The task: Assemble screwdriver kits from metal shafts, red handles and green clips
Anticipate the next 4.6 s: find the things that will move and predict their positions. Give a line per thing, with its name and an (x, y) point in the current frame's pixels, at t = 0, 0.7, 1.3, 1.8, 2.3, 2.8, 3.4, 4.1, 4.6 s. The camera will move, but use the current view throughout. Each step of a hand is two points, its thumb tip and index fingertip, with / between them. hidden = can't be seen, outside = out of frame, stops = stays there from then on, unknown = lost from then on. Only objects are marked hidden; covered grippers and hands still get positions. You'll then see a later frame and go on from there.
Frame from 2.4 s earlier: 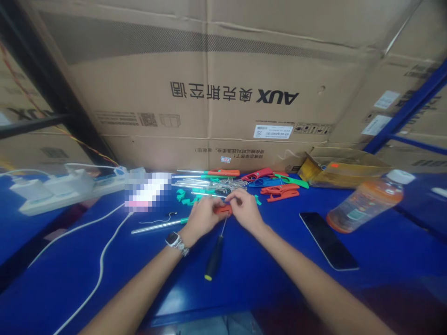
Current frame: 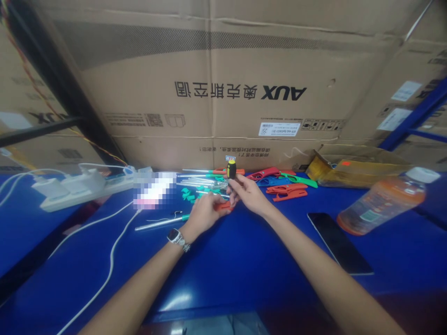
left hand: (230, 210)/(226, 205) (230, 210)/(227, 205) (234, 196)/(231, 195) (233, 194)/(236, 197) (237, 192)/(233, 196) (233, 196)/(239, 198) (224, 216)/(219, 209) stops
right hand: (229, 180)/(227, 183) (229, 183)/(228, 183) (225, 183)/(233, 184) (230, 183)/(226, 179) (225, 180)/(238, 182) (230, 188)/(233, 184) (223, 188)/(223, 187) (227, 186)/(225, 187) (222, 186)/(226, 184)

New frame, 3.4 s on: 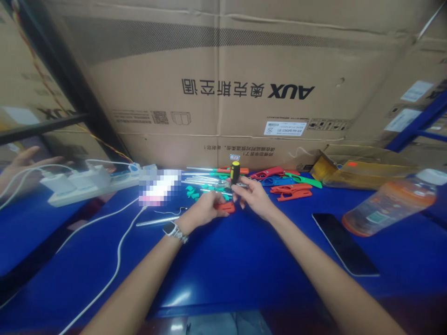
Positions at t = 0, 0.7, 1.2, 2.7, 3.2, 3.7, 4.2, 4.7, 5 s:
black and yellow screwdriver: (235, 174) (239, 175) (236, 173) (239, 176) (245, 198) (244, 202) stops
orange handle with metal shaft and green collar: (225, 207) (226, 207) (226, 207) (226, 209) (225, 207) (224, 195) (225, 188) stops
left hand: (229, 214)/(224, 207) (230, 213)/(226, 208) (230, 212)/(224, 208) (229, 213)/(223, 209) (221, 215)/(221, 208) (230, 201)/(233, 192) (213, 171)/(221, 176) (223, 179)/(223, 180) (225, 178)/(224, 184)
right hand: (229, 186)/(229, 186) (233, 185)/(231, 186) (228, 184)/(231, 182) (226, 184)/(240, 187) (243, 202)/(252, 209) (230, 201)/(225, 187) (226, 197)/(226, 192) (227, 194)/(224, 201) (224, 194)/(224, 203)

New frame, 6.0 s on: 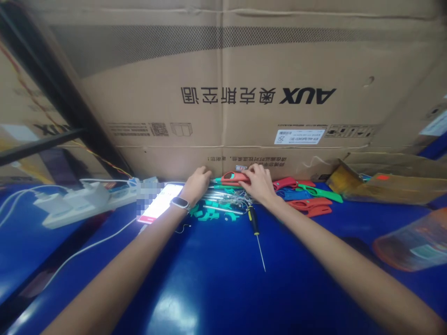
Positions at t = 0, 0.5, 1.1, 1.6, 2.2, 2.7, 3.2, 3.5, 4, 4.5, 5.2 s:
orange handle with metal shaft and green collar: (234, 178) (234, 180) (244, 184) stops
red handle shell with trigger loop: (284, 183) (284, 183) (284, 183) (286, 184) (277, 180) (252, 198) (262, 207) (268, 212) (227, 234) (227, 238) (227, 238)
red handle shell: hidden hidden hidden (288, 181) (282, 180) (246, 194) (249, 191) (248, 190) (251, 199) stops
left hand: (207, 178)/(212, 180) (209, 180)/(214, 176) (245, 207)/(249, 207) (269, 190)/(269, 185) (264, 181)/(263, 180) (233, 190)/(234, 192) (232, 178)/(231, 186) (231, 179)/(223, 173) (230, 247)/(229, 233) (201, 211)/(203, 212) (191, 208)/(194, 210)
right hand: (241, 180)/(241, 173) (243, 184)/(241, 173) (265, 214)/(261, 209) (291, 211)/(284, 207) (285, 195)/(283, 186) (254, 204)/(252, 191) unknown

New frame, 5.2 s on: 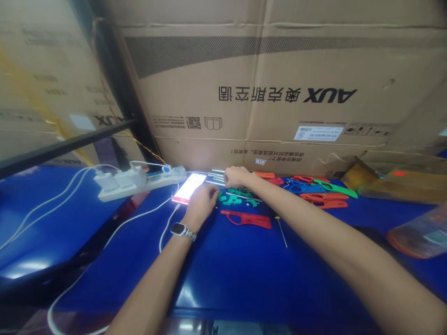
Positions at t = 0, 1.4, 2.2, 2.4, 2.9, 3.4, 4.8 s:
silver metal shaft: hidden (168, 237) hidden hidden hidden (163, 275) hidden
clear cylinder with wire and dark stem: hidden (238, 176) (246, 171) (255, 164) (262, 153) (259, 158) (234, 210)
left hand: (217, 191)/(220, 194) (231, 167)/(232, 168) (244, 166)/(241, 169) (254, 158)/(251, 160) (238, 180)/(243, 182) (254, 167)/(251, 168) (214, 214)/(214, 214)
right hand: (229, 188)/(227, 186) (242, 182)/(240, 181) (244, 179)/(242, 178) (248, 173)/(246, 177) (251, 145)/(253, 149) (254, 144)/(254, 146) (218, 201)/(219, 210)

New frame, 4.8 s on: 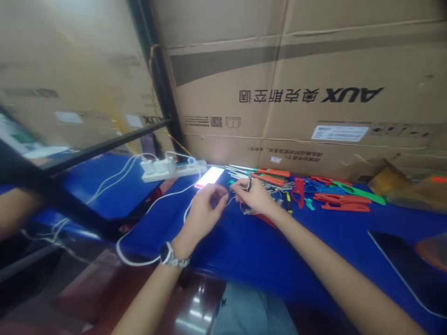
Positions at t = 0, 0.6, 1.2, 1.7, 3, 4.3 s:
silver metal shaft: hidden (208, 214) (235, 174) (232, 168) (238, 162) (243, 171)
clear cylinder with wire and dark stem: (244, 196) (236, 200) (259, 223) stops
left hand: (227, 195)/(227, 196) (208, 214)/(206, 216) (221, 147)/(226, 161) (219, 152)/(228, 163) (234, 150)/(239, 159) (243, 160)/(248, 167)
right hand: (231, 186)/(231, 195) (225, 199)/(224, 205) (245, 180)/(247, 176) (250, 179)/(248, 180) (248, 183)/(253, 196) (258, 186)/(264, 188)

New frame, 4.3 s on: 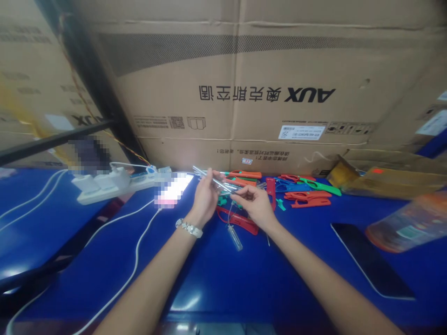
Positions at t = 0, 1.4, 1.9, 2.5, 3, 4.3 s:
clear cylinder with wire and dark stem: (235, 237) (239, 226) (238, 231) (237, 219) (234, 219) (234, 227)
left hand: (212, 167)/(217, 175) (218, 177)/(227, 175) (219, 170)/(227, 180) (208, 171)/(219, 177) (205, 171)/(217, 176) (229, 179)/(221, 179)
right hand: (229, 196)/(236, 197) (234, 188)/(243, 199) (245, 191)/(244, 191) (238, 199)/(240, 201) (240, 196)/(240, 194) (241, 188)/(245, 192)

